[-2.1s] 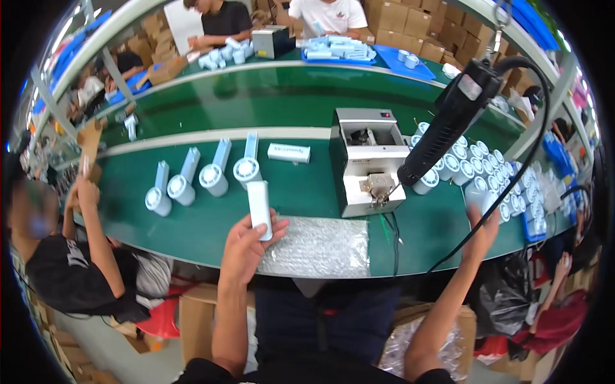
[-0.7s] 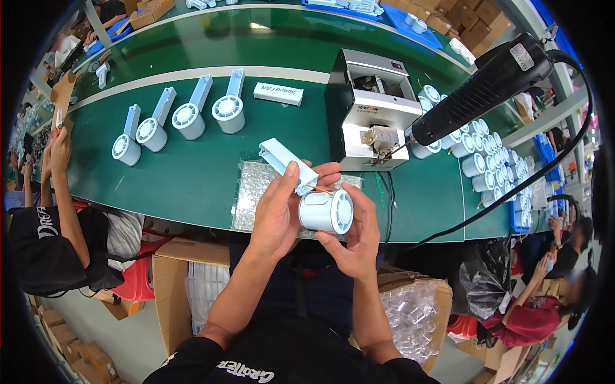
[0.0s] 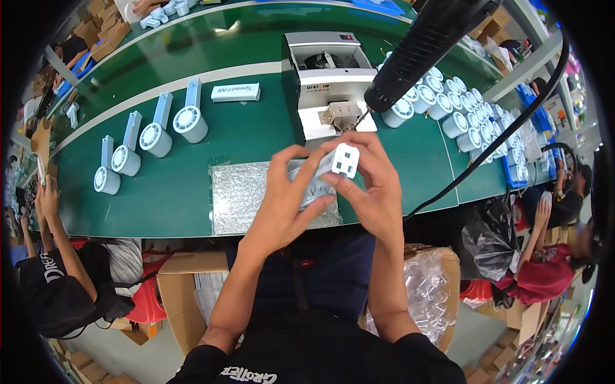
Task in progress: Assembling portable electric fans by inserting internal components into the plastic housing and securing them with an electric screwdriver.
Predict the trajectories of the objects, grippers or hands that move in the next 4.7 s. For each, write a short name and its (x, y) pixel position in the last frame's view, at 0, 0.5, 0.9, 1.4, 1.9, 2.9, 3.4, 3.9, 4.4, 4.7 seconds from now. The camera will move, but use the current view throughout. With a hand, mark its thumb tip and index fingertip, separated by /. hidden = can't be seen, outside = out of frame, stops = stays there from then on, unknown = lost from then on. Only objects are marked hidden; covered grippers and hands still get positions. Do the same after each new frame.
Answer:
light blue fan handle: (336, 163) (327, 184) (321, 175) (320, 176) (320, 175) (317, 157) (318, 159) (316, 159) (315, 156) (306, 169)
black electric screwdriver: (423, 46) (423, 46) (423, 46) (510, 143) (459, 56) (469, 91) (451, 86) (506, 107) (521, 64) (533, 118)
left hand: (327, 201)/(319, 158) (327, 206)/(311, 165) (325, 206)/(311, 168) (327, 205)/(312, 170) (326, 206)/(311, 171) (329, 191)/(304, 160) (331, 193)/(305, 160) (329, 194)/(304, 164) (331, 189)/(307, 159) (322, 197)/(298, 167)
right hand: (325, 181)/(327, 147) (325, 196)/(327, 156) (320, 193)/(325, 154) (538, 173)/(506, 110) (541, 63)/(444, 34) (560, 182)/(412, 88) (555, 166)/(386, 67) (577, 179)/(464, 63) (566, 76)/(504, 31) (520, 164)/(490, 98)

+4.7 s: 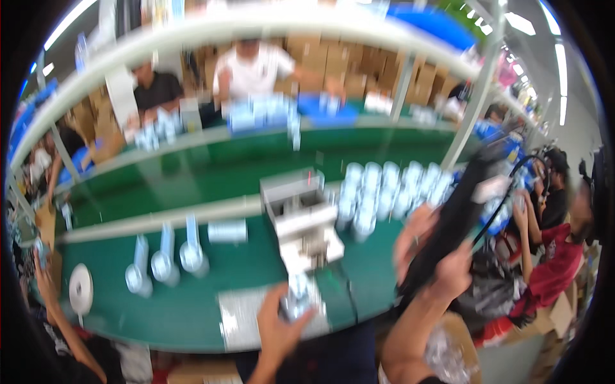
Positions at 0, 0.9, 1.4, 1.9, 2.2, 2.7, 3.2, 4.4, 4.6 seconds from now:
light blue fan handle: (298, 290) (288, 285) (288, 285) (292, 278) (296, 276) (296, 276) (298, 276) (290, 278) (288, 276)
black electric screwdriver: (456, 219) (426, 187) (352, 205) (397, 216) (363, 221) (361, 221) (345, 227) (390, 212) (342, 237)
right hand: (449, 260)/(426, 209) (467, 193)/(396, 159) (411, 155)/(349, 143) (488, 171)/(389, 133) (452, 171)/(349, 139) (423, 185)/(346, 161) (405, 197)/(315, 173) (466, 140)/(384, 121) (435, 201)/(349, 134)

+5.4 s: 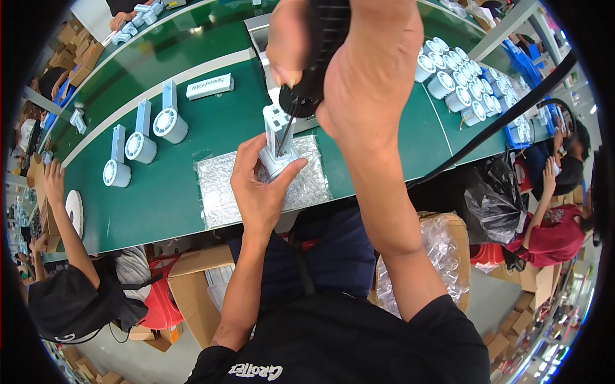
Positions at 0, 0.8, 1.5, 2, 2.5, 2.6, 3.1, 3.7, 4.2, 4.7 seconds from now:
light blue fan handle: (278, 132) (279, 133) (280, 132) (271, 126) (269, 122) (270, 121) (279, 125) (86, 186) (99, 173) (99, 173)
light blue round fan head: (279, 161) (279, 161) (278, 160) (275, 156) (275, 154) (275, 154) (279, 160) (100, 216) (95, 203) (95, 203)
black electric screwdriver: (319, 50) (385, 15) (378, 25) (340, 45) (333, 42) (332, 43) (342, 10) (429, 24) (368, 31) (368, 31)
light blue round fan head: hidden hidden hidden (438, 74) (438, 74) (438, 74) (438, 74) (438, 74) (438, 74) (424, 89)
left hand: (305, 164)/(275, 135) (304, 164)/(276, 137) (305, 164)/(276, 137) (301, 159)/(272, 134) (300, 158)/(272, 132) (298, 158)/(272, 132) (302, 158)/(272, 133) (94, 200)/(99, 199) (178, 100)/(172, 96) (245, 95)/(225, 102)

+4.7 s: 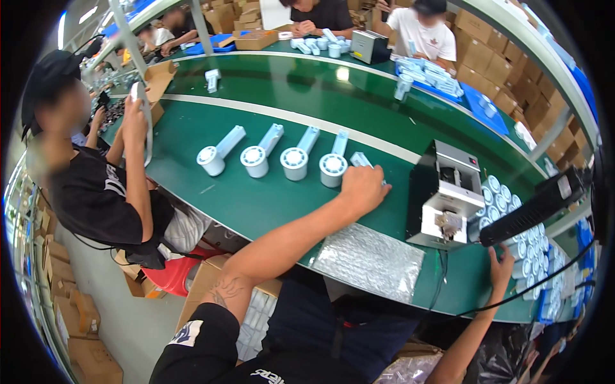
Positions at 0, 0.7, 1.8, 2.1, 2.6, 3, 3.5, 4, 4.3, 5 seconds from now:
light blue fan handle: (365, 165) (379, 173) (378, 223) (375, 222) (385, 231) (387, 234) (391, 232) (387, 226) (411, 246) (417, 252)
light blue round fan head: (502, 250) (501, 235) (426, 276) (390, 280) (377, 290) (385, 287) (387, 281) (383, 270) (401, 286) (396, 271)
left hand: (391, 186)/(373, 179) (387, 191)/(370, 186) (383, 205)/(388, 209) (371, 207)/(389, 220) (387, 211)/(396, 232) (391, 216)/(398, 240) (396, 215)/(404, 238) (392, 219)/(400, 224) (405, 252)/(409, 254) (387, 275)/(392, 237)
right hand: (493, 250)/(506, 242) (495, 236)/(505, 222) (434, 295)/(431, 251) (372, 285)/(402, 278) (367, 296)/(375, 290) (372, 291)/(384, 287) (373, 286)/(385, 279) (380, 282)/(384, 263) (437, 264)/(445, 239) (396, 249)/(406, 226)

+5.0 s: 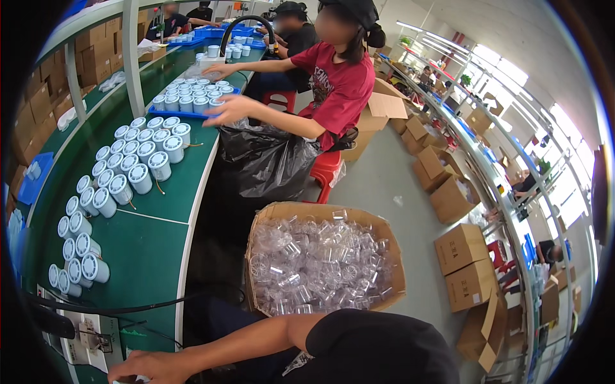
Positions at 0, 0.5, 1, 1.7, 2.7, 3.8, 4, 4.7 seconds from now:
black electric screwdriver: (46, 320) (46, 320) (46, 320) (46, 320) (35, 295) (43, 305) hidden (54, 323)
light blue fan handle: (131, 361) (131, 359) (137, 368) (137, 367) (126, 375) stops
light blue round fan head: (153, 375) (145, 380) outside outside outside stops
left hand: (166, 382)/(132, 383) (163, 371)/(129, 367) (164, 379)/(128, 373) (165, 381)/(134, 376) (152, 381)/(129, 383) stops
right hand: outside/(116, 383) (135, 374)/(109, 357) (141, 374)/(116, 357) (141, 371)/(114, 358) unknown

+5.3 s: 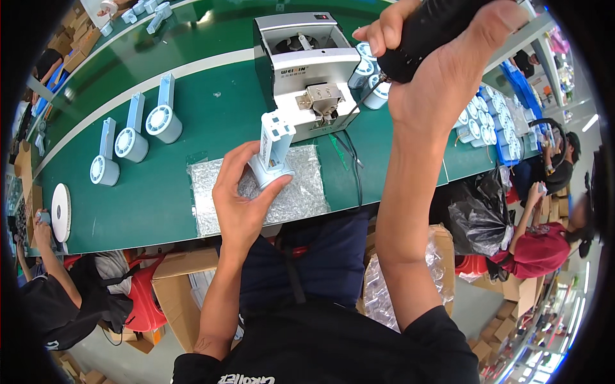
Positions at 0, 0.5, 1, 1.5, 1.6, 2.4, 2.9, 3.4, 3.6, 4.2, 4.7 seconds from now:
black electric screwdriver: (437, 31) (394, 31) (437, 61) (352, 57) (349, 58) (318, 63) (398, 35) (443, 48) (403, 67) (389, 62) (502, 86)
light blue fan handle: (275, 141) (274, 141) (274, 137) (279, 137) (279, 138) (272, 140) (274, 140) (275, 139) (267, 137) (260, 133) (231, 108)
light blue round fan head: (270, 171) (270, 172) (269, 169) (272, 170) (272, 171) (268, 172) (271, 170) (271, 169) (269, 169) (266, 167) (257, 161)
left hand: (284, 180)/(261, 147) (286, 180)/(262, 148) (288, 177)/(263, 147) (288, 178)/(264, 146) (288, 178)/(264, 146) (288, 179)/(264, 146) (286, 179)/(262, 147) (288, 177)/(264, 146) (284, 178)/(259, 146) (289, 175)/(263, 142) (259, 157)/(241, 128)

